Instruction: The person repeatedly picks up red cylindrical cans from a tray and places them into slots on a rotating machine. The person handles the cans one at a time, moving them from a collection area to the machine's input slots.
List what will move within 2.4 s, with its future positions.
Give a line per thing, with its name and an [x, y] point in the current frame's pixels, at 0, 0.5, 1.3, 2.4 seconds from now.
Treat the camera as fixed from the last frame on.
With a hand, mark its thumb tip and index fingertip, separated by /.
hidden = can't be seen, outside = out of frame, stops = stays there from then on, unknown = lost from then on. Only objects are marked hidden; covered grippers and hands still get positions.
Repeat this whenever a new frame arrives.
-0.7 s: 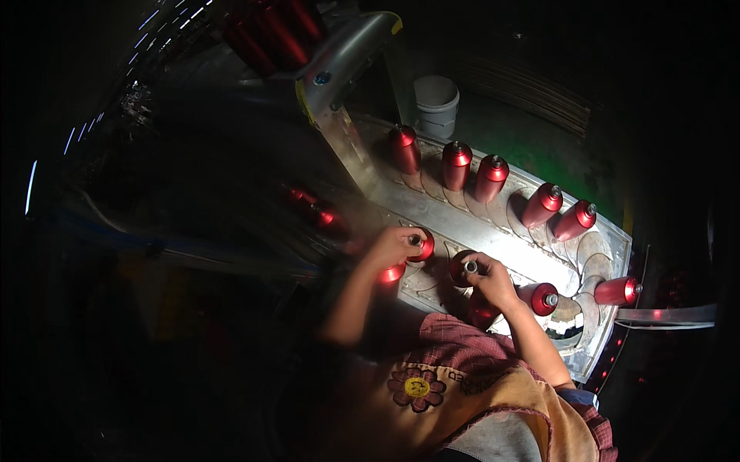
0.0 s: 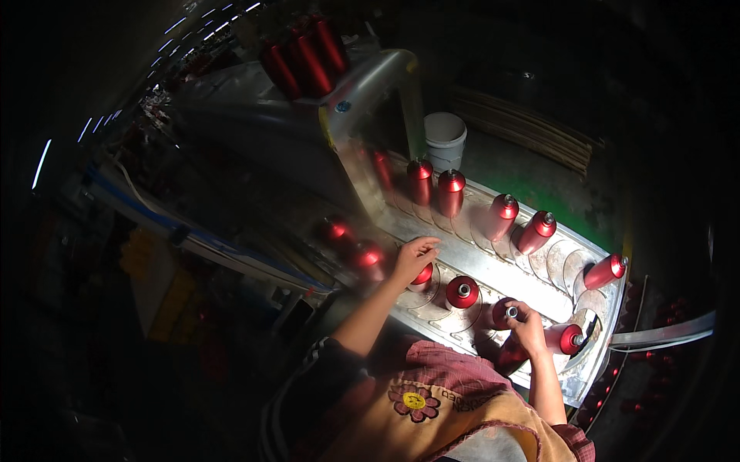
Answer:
red metal can: [501, 314] [581, 368] [583, 280] [583, 280]
left hand: [435, 251]/[436, 240] [430, 281]/[425, 266] [489, 324]/[477, 304] [534, 443]/[527, 443]
right hand: [508, 322]/[509, 305] [601, 335]/[603, 320] [586, 231]/[588, 221] [620, 443]/[625, 437]

